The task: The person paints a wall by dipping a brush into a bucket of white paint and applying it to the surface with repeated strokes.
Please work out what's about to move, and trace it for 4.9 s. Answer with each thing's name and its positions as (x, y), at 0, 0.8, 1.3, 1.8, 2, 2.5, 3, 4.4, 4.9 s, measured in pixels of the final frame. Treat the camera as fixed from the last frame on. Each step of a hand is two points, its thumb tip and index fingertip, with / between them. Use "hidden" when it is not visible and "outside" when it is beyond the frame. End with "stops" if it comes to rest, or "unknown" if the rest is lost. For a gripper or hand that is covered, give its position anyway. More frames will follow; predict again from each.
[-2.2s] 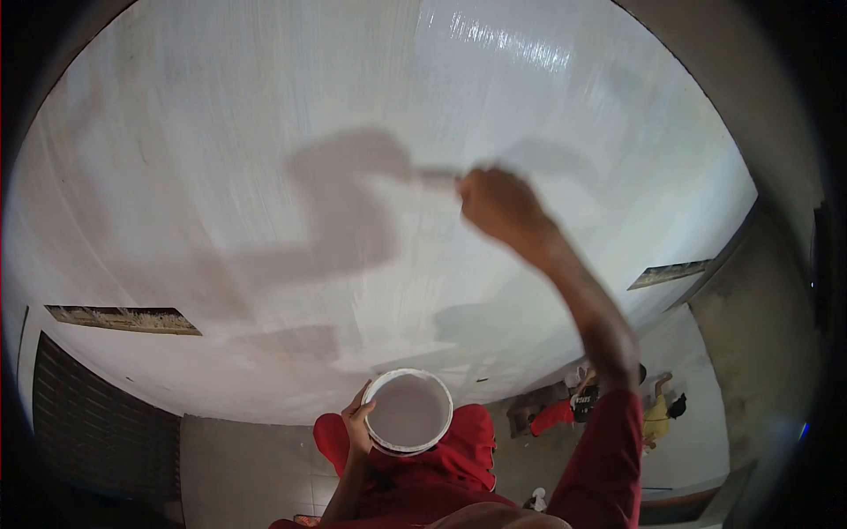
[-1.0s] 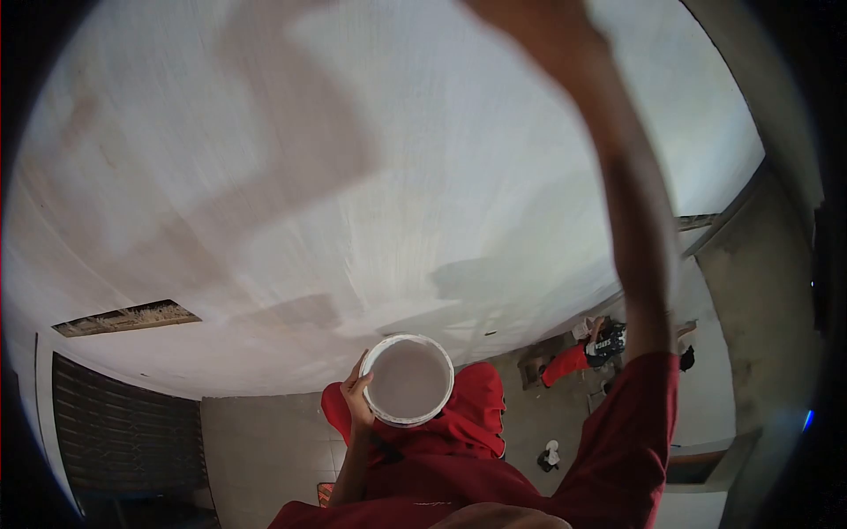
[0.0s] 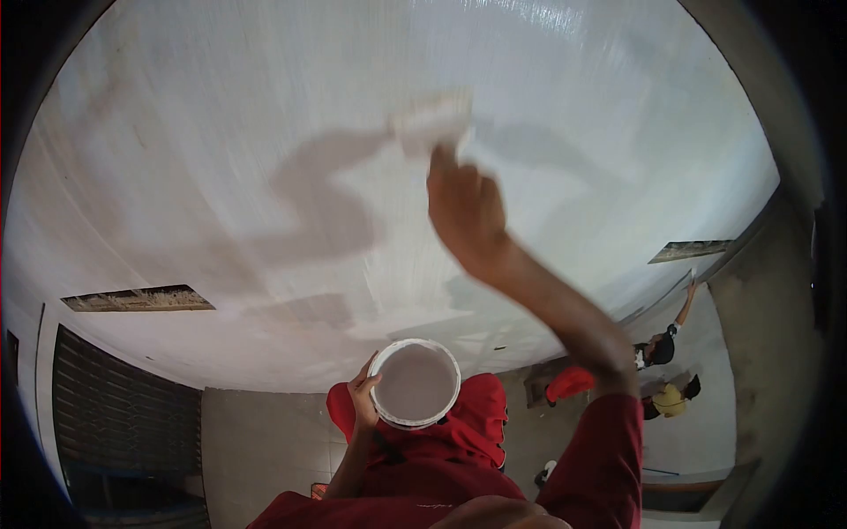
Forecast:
wide paintbrush: (434, 124) (450, 82) (463, 58) outside outside (462, 50) outside (429, 108) (448, 93)
right hand: (443, 182)/(445, 165) (465, 141)/(459, 102) (509, 90)/(505, 93) outside outside (478, 113)/(469, 72) (539, 30)/(530, 16) (434, 168)/(433, 129) (476, 113)/(476, 120)

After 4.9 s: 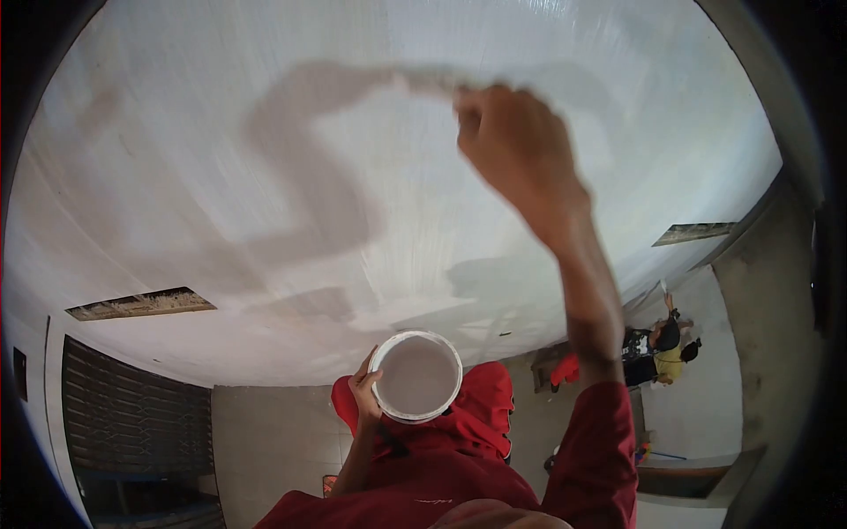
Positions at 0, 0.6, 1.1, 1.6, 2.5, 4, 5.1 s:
white paint bucket: (416, 377) (415, 376) (352, 372) (348, 368) (380, 367) (378, 376) (433, 377)
wide paintbrush: (434, 86) (445, 66) (442, 219) (451, 85) outside (421, 105) (461, 243)
left hand: (378, 374)/(377, 349) (380, 381)/(378, 353) (316, 387)/(307, 348) (311, 383)/(303, 345) (341, 374)/(335, 341) (338, 381)/(338, 352) (390, 385)/(388, 353)
right hand: (468, 109)/(468, 115) (452, 108)/(440, 129) (443, 236)/(452, 254) (458, 121)/(449, 155) outside (434, 139)/(428, 182) (468, 262)/(465, 295)

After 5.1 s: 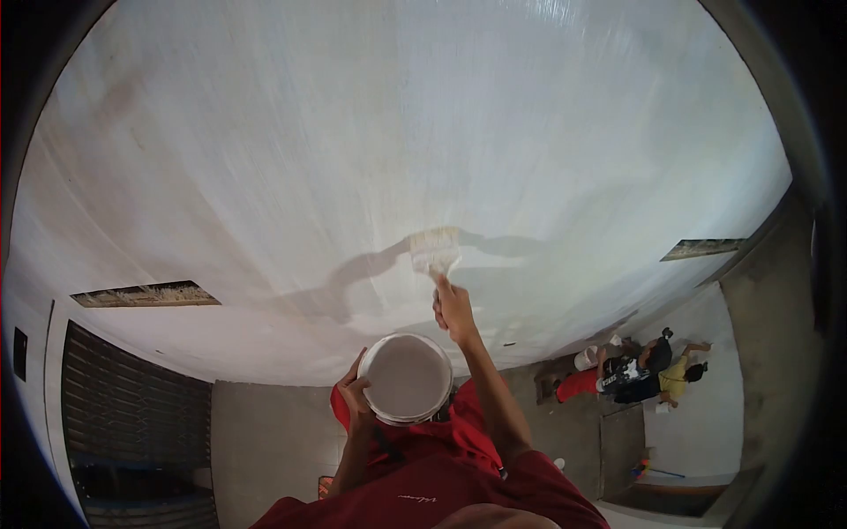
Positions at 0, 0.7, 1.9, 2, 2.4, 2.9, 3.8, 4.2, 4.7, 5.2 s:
white paint bucket: (405, 378) (414, 382) (421, 389) (421, 390) (421, 390) (419, 392) stops
wide paintbrush: (435, 254) (450, 231) (466, 280) (471, 253) (497, 131) (469, 267) (483, 248) (504, 201) (491, 261) (470, 255)
left hand: (364, 381)/(366, 352) (370, 386)/(376, 362) (376, 394)/(379, 366) (378, 396)/(379, 366) (381, 400)/(382, 366) (380, 400)/(381, 366) (378, 396)/(383, 364) stops
right hand: (441, 272)/(438, 302) (457, 253)/(452, 285) (466, 299)/(462, 316) (470, 274)/(468, 293) (506, 165)/(485, 197) (472, 280)/(467, 301) (487, 264)/(483, 287) (495, 241)/(501, 246) (495, 297)/(494, 305) (467, 287)/(467, 299)

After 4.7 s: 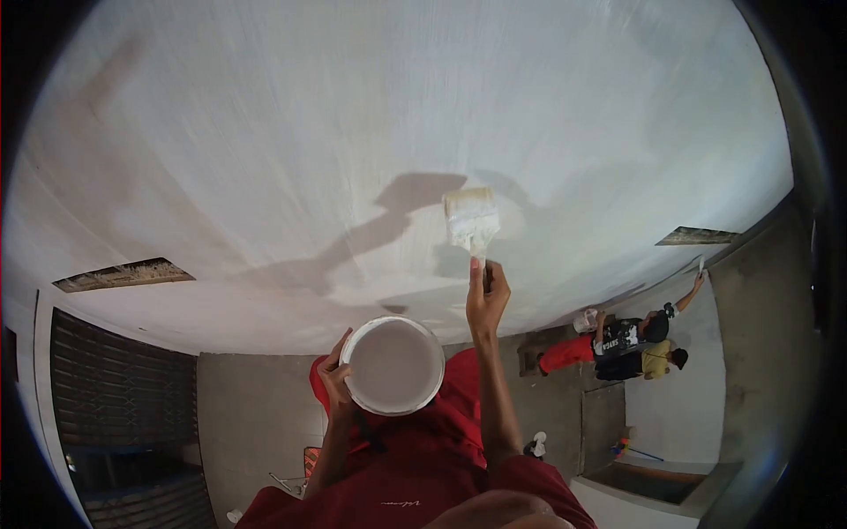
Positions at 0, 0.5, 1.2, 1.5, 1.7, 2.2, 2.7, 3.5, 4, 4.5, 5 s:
wide paintbrush: (472, 221) (449, 215) (429, 245) (446, 163) (462, 62) (421, 253) (437, 180) outside (489, 141) outside (437, 239)
right hand: (477, 261)/(475, 270) (446, 250)/(446, 263) (434, 264)/(429, 289) (449, 184)/(445, 221) (477, 101)/(461, 152) (427, 264)/(424, 290) (439, 209)/(434, 243) (550, 7)/(530, 58) (508, 192)/(498, 205) outside (443, 269)/(438, 286)

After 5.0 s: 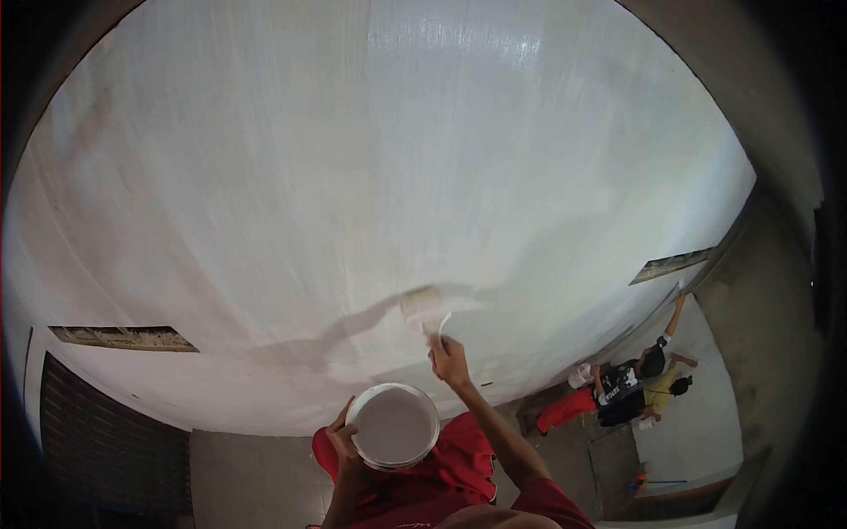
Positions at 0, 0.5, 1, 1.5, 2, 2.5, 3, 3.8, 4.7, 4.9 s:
wide paintbrush: (426, 311) (466, 121) (417, 289) (412, 319) (431, 259) (421, 330) (431, 264) (425, 313) (399, 428) (399, 433)
right hand: (434, 336)/(430, 351) (473, 156)/(457, 181) (429, 314)/(427, 337) (417, 337)/(416, 351) (442, 285)/(434, 307) (424, 344)/(421, 360) (437, 298)/(431, 315) (429, 332)/(426, 347) (410, 427)/(411, 425) (403, 428)/(399, 424)

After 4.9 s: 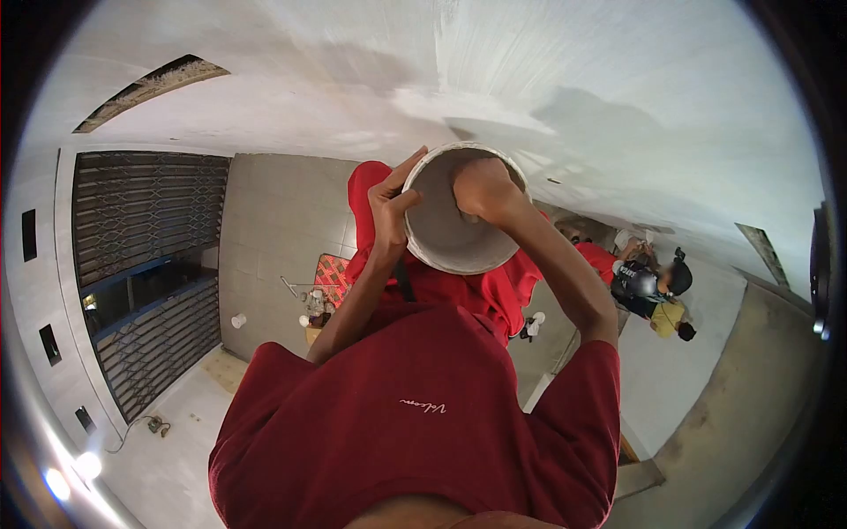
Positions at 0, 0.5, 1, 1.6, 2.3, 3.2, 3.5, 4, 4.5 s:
wide paintbrush: (463, 209) (492, 210) (508, 236) (571, 131) (625, 49) (588, 61) (632, 37) (540, 93) (537, 88)
right hand: (471, 205)/(468, 197) (528, 237)/(539, 236) (512, 268)/(528, 268) (572, 177)/(564, 200) (613, 89)/(599, 116) (583, 84)/(565, 101) (625, 76)/(599, 91) (539, 114)/(530, 135) (528, 109)/(522, 129)

